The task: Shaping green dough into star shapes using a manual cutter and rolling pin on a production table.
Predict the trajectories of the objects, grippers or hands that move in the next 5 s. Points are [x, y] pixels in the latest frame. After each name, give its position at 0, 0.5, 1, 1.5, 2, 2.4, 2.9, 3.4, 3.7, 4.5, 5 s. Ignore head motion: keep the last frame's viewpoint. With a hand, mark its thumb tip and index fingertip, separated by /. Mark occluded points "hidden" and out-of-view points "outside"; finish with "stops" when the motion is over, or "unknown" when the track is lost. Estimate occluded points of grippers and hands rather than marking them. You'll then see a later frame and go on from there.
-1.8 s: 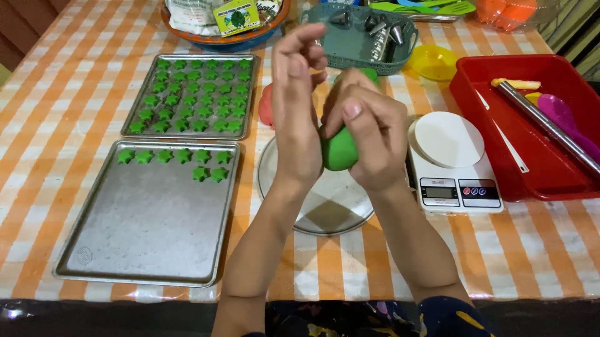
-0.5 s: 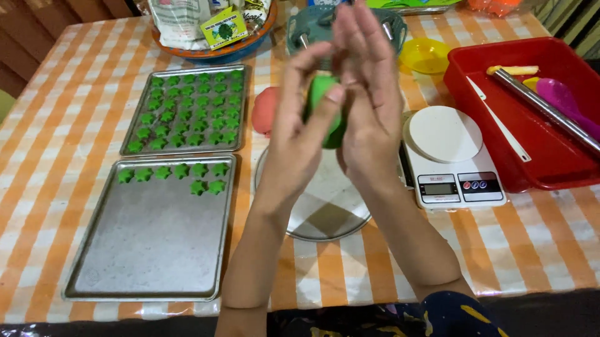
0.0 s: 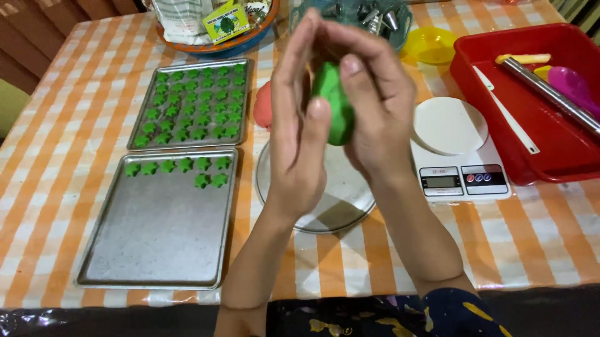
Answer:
small green dough ball: [333, 103] [315, 162] [310, 163] [305, 164] [321, 166] [317, 177] [309, 170] [333, 155] hidden hidden [326, 147]
left hand: [321, 99]/[303, 28] [323, 235]/[309, 195] [327, 236]/[309, 196] [325, 236]/[311, 196] stops
right hand: [338, 65]/[328, 31] [307, 148]/[282, 148] [284, 200]/[278, 170] [261, 153]/[263, 120] [306, 149]/[303, 121] [300, 181]/[291, 152] [262, 164]/[266, 132] [310, 139]/[308, 108] [256, 176]/[251, 139] [265, 155]/[265, 120] [301, 128]/[302, 104]

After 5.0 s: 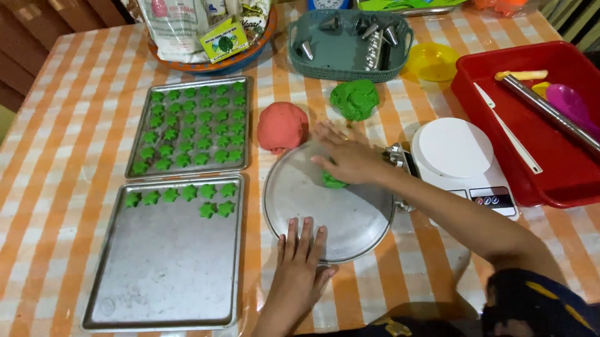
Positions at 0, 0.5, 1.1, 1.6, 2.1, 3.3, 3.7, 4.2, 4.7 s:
small green dough ball: [336, 176] hidden hidden [344, 194] hidden [352, 193] [349, 188] [346, 182] [337, 221]
left hand: [335, 268]/[323, 229] [335, 265]/[323, 228] [318, 253]/[326, 230] [321, 257]/[326, 229] [321, 259]/[324, 229] stops
right hand: [311, 158]/[309, 131] [325, 220]/[312, 193] [292, 193]/[285, 163] [340, 188]/[332, 164] [281, 197]/[282, 159] [344, 186]/[336, 169] [280, 221]/[267, 183] [334, 164]/[321, 138] [316, 228]/[301, 191]

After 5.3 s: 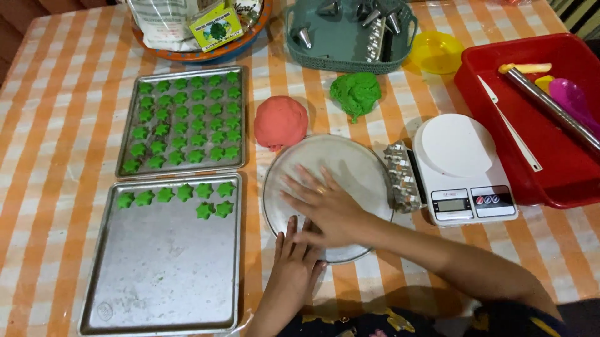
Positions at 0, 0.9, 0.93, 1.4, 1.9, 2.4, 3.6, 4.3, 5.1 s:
small green dough ball: [343, 210] [348, 192] [352, 184] [326, 179] [330, 166] [352, 182] hidden hidden [324, 169]
left hand: [324, 263]/[324, 239] [323, 263]/[324, 232] [324, 263]/[324, 232] [324, 267]/[324, 233] [323, 266]/[325, 232] [322, 267]/[325, 232] [326, 264]/[324, 234] [342, 155]/[331, 131] [341, 161]/[344, 157]
right hand: [292, 241]/[278, 194] [334, 201]/[330, 155] [334, 189]/[332, 146] [284, 147]/[300, 108] [288, 134]/[300, 108] [339, 178]/[351, 152] [290, 220]/[274, 193] [368, 148]/[363, 130] [362, 148]/[354, 135]

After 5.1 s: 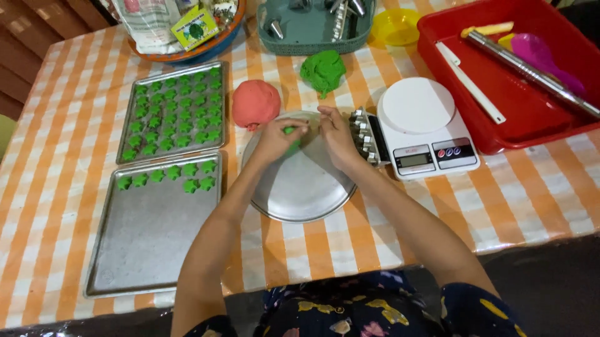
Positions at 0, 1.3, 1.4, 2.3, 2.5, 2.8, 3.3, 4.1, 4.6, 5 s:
small green dough ball: [292, 139] hidden hidden hidden hidden hidden hidden [285, 169] hidden hidden
left hand: [306, 130]/[309, 127] [301, 160]/[308, 151] [318, 146]/[316, 119] [328, 138]/[316, 111] [333, 203]/[324, 164] [299, 154]/[297, 151] [329, 174]/[325, 161] [303, 170]/[296, 160] [296, 156]/[301, 141] [300, 127]/[299, 109]
right hand: [325, 117]/[318, 108] [324, 111]/[313, 109] [328, 110]/[316, 109] [340, 105]/[321, 105] [341, 105]/[322, 106] [336, 107]/[319, 107] [331, 108]/[320, 110] [303, 150]/[288, 138] [320, 147]/[307, 124] [326, 140]/[322, 102]

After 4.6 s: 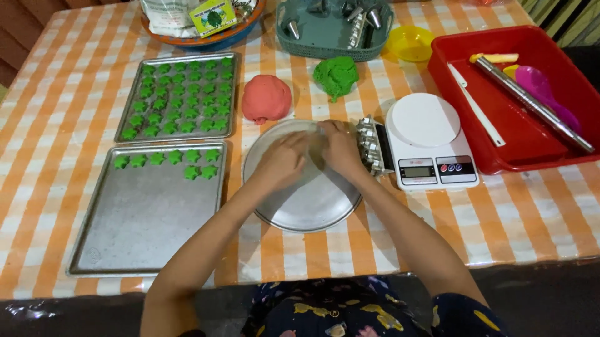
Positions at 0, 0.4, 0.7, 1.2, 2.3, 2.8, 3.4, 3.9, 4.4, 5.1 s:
small green dough ball: hidden hidden hidden [303, 154] [293, 154] [300, 166] hidden hidden [295, 163] [295, 163]
long white plastic spatula: [476, 105] [476, 105] [476, 105] [476, 105] [476, 105] [476, 105] [476, 105] [476, 105] [475, 105] [450, 79]
left hand: [306, 154]/[312, 141] [312, 126]/[312, 109] [322, 169]/[319, 156] [304, 133]/[312, 132] [307, 152]/[309, 151] [314, 163]/[312, 162] [310, 157]/[317, 152] [323, 177]/[319, 154] [309, 223]/[284, 172] [310, 216]/[285, 163]
right hand: [329, 148]/[318, 124] [338, 142]/[338, 104] [329, 143]/[322, 113] [327, 139]/[319, 125] [329, 145]/[320, 125] [328, 142]/[319, 125] [325, 146]/[319, 126] [356, 117]/[352, 92] [494, 141]/[486, 119] [528, 124]/[561, 112]

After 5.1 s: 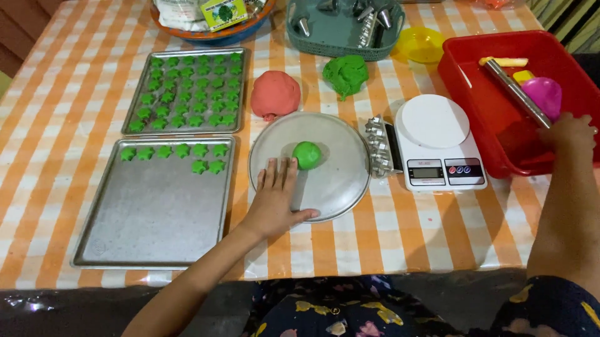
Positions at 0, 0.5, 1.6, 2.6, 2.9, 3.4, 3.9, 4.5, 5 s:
steel rolling pin: [534, 109] [526, 114] [566, 55] [320, 151] [305, 145] [310, 155] [311, 154] [309, 137] [309, 138]
left hand: [318, 213]/[294, 160] [318, 182]/[307, 138] [312, 171]/[335, 165] [307, 138]/[295, 118] [293, 132]/[284, 140] [299, 158]/[292, 141] [301, 139]/[288, 121] [287, 105]/[279, 85] [289, 113]/[283, 101]
right hand: [535, 129]/[568, 119] [523, 134]/[554, 112] [568, 93]/[581, 91] [347, 152]/[345, 142] [326, 152]/[325, 139] [336, 157]/[331, 146] [327, 130]/[329, 105] [322, 113]/[329, 93] [322, 118]/[325, 111]

